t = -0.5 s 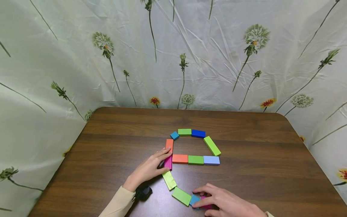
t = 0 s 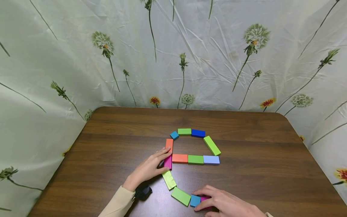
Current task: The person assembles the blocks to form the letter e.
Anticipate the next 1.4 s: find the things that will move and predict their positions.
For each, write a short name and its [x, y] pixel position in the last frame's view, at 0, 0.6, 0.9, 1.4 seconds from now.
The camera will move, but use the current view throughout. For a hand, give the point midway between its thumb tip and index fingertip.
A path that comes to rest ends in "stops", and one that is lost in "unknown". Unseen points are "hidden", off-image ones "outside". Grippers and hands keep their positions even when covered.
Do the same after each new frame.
right hand: [197, 215] [190, 213] [191, 211] unknown

